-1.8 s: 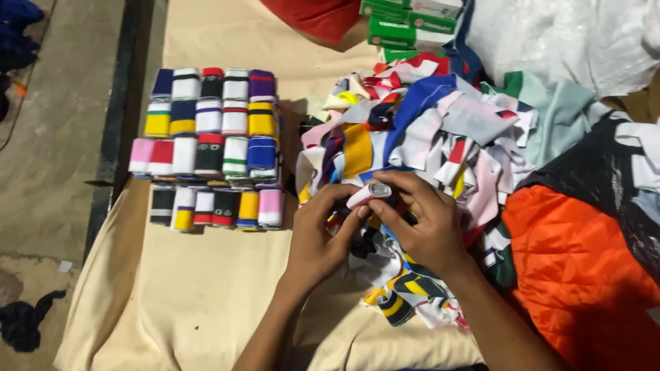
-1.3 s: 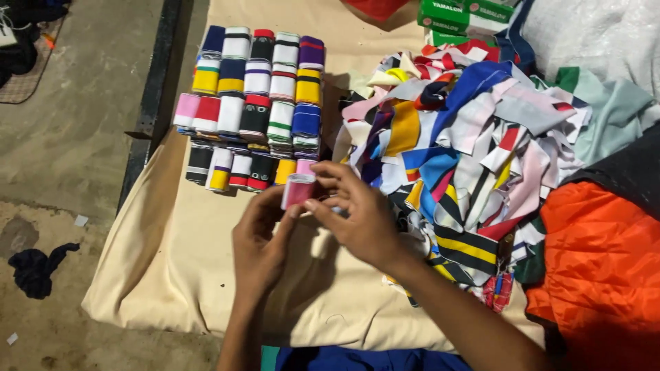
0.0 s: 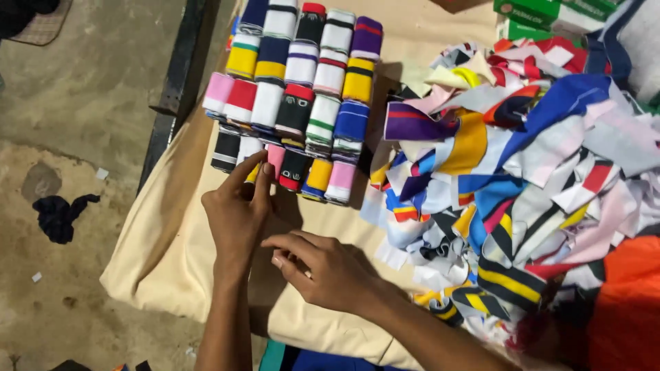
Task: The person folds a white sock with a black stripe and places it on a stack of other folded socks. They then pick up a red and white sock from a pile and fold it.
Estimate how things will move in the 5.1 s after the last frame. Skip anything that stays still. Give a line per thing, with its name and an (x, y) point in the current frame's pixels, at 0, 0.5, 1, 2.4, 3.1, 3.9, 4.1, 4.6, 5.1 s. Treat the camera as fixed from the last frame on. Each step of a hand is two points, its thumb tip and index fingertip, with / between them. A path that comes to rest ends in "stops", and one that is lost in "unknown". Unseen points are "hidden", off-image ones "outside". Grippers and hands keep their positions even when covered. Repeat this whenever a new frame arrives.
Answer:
white fabric strip with black stripe: hidden hidden hidden (512, 244) (576, 239) (609, 228) (627, 194) (598, 228) outside
left hand: (270, 166)/(270, 154) (387, 205)/(395, 190) (554, 174)/(546, 149) (516, 201)/(527, 192) (619, 196)/(608, 191) (619, 261)/(566, 269) outside/(635, 174) (571, 169)/(505, 190) (577, 267)/(513, 276)
right hand: (280, 259)/(265, 245) (524, 235)/(524, 224) (589, 195)/(575, 182) (546, 222)/(558, 203) (560, 262)/(578, 277) outside/(620, 205) (576, 266)/(549, 227) (606, 314)/(570, 259) outside

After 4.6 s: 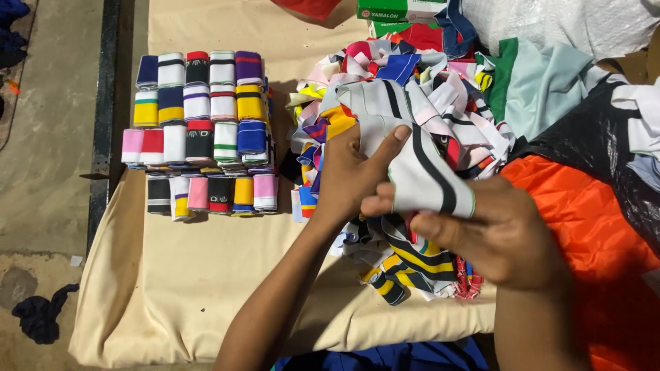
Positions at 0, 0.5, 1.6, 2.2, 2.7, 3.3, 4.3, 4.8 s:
white fabric strip with black stripe: (423, 167) (449, 109) (439, 137) (447, 178) (421, 166) (410, 162) (407, 167) (404, 158)
left hand: (403, 128)/(365, 160) (424, 203)/(390, 227) (442, 121)/(460, 94) (439, 128)/(411, 193) (385, 157)/(389, 127) (398, 148)/(404, 151) (394, 152)/(403, 156) (393, 163)/(395, 150)
right hand: (417, 228)/(389, 196) (489, 46)/(458, 19) (470, 198)/(460, 189) (454, 241)/(455, 215) (435, 176)/(416, 162) (426, 157)/(422, 151) (420, 163)/(415, 163) (418, 167)/(418, 162)

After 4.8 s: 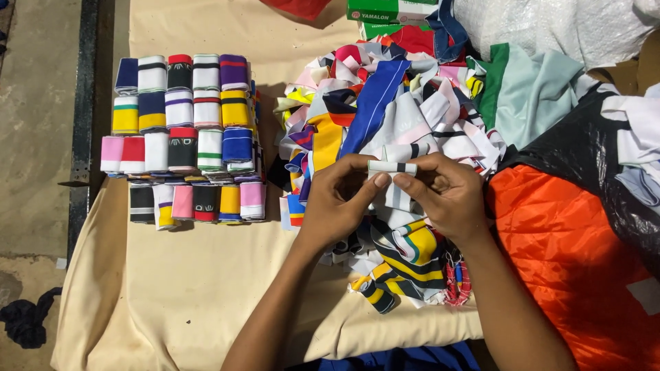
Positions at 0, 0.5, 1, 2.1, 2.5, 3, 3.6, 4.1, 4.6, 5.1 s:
white fabric strip with black stripe: (393, 171) (394, 179) (400, 184) (402, 192) (404, 180) (403, 179) (404, 187) (405, 179) (416, 181) (397, 174)
left hand: (381, 177)/(383, 164) (379, 176)/(388, 165) (382, 184)/(390, 171) (364, 177)/(391, 175) (386, 184)/(394, 173) (386, 188)/(390, 170) (395, 191)/(403, 176) (396, 189)/(397, 175) (403, 181)/(416, 160) (386, 172)/(394, 159)
right hand: (407, 180)/(408, 174) (413, 186)/(408, 173) (420, 187)/(411, 158) (417, 188)/(411, 181) (414, 191)/(405, 162) (413, 190)/(411, 178) (428, 194)/(413, 157) (411, 187)/(411, 177) (426, 190)/(429, 170) (406, 175)/(402, 149)

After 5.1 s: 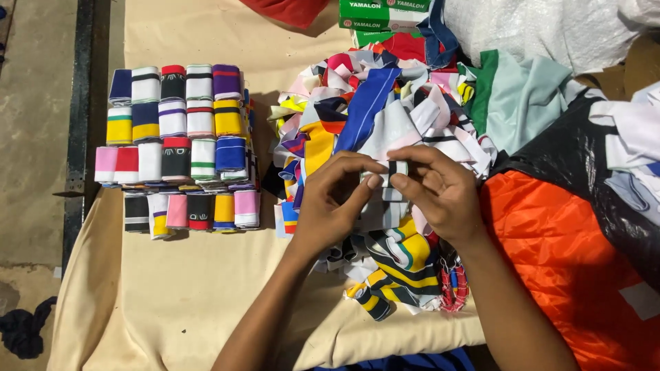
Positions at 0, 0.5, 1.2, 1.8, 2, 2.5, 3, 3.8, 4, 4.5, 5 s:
white fabric strip with black stripe: (388, 180) (384, 177) (386, 197) (387, 183) (390, 182) (385, 190) (379, 178) (383, 180) (386, 179) (385, 193) (385, 186)
left hand: (377, 179)/(384, 166) (375, 179)/(380, 163) (368, 186)/(383, 176) (374, 187)/(376, 175) (376, 193)/(380, 176) (369, 194)/(378, 180) (370, 179)/(369, 166) (374, 182)/(379, 167) (374, 181)/(380, 164) (356, 185)/(380, 176) (381, 195)/(377, 162)
right hand: (397, 181)/(392, 155) (394, 186)/(392, 168) (420, 193)/(397, 177) (396, 194)/(391, 176) (402, 192)/(396, 179) (415, 195)/(392, 176) (404, 189)/(402, 155) (399, 179)/(395, 169) (399, 181)/(396, 165) (414, 184)/(402, 175) (400, 187)/(396, 174)

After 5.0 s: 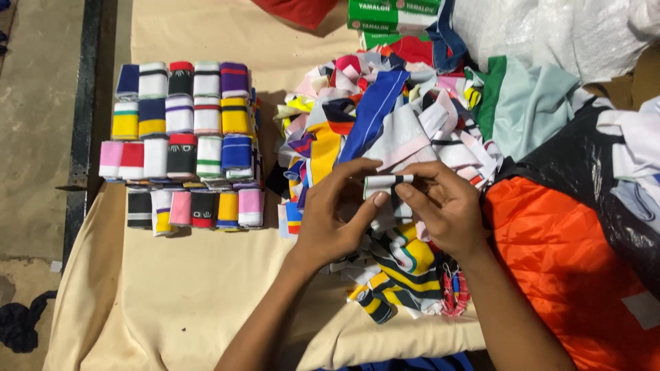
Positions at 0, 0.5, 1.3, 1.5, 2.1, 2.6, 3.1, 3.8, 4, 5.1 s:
left hand: (384, 194)/(381, 161) (376, 187)/(390, 172) (383, 189)/(389, 171) (395, 199)/(387, 154) (377, 188)/(382, 174) (377, 196)/(386, 179) (381, 197)/(391, 178) (383, 194)/(385, 173) (374, 191)/(383, 176) (386, 197)/(380, 173)
right hand: (403, 187)/(399, 174) (404, 189)/(399, 174) (399, 191)/(395, 174) (393, 200)/(385, 181) (407, 191)/(400, 178) (405, 195)/(399, 179) (414, 194)/(401, 170) (404, 191)/(400, 179) (404, 194)/(397, 179) (397, 192)/(387, 178)

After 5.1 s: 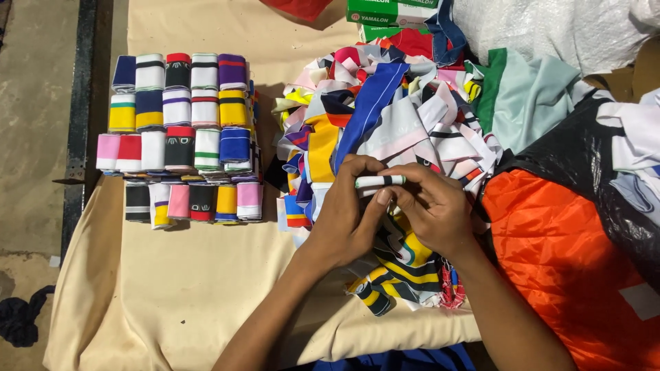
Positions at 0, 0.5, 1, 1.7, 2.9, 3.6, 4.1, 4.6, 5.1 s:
white fabric strip with black stripe: (379, 182) (394, 193) (384, 182) (385, 181) (378, 179) (382, 186) (372, 185) (386, 178) (382, 189)
left hand: (384, 191)/(378, 167) (381, 200)/(387, 180) (380, 190)/(375, 161) (371, 184)/(378, 166) (374, 182)/(375, 165) (348, 179)/(370, 171) (382, 197)/(372, 142) (372, 187)/(376, 168) (367, 192)/(377, 165)
right hand: (395, 186)/(385, 172) (409, 191)/(399, 183) (402, 188)/(394, 168) (402, 190)/(394, 173) (399, 182)/(384, 168) (410, 186)/(399, 171) (393, 185)/(385, 169) (400, 188)/(398, 170) (412, 191)/(399, 176)

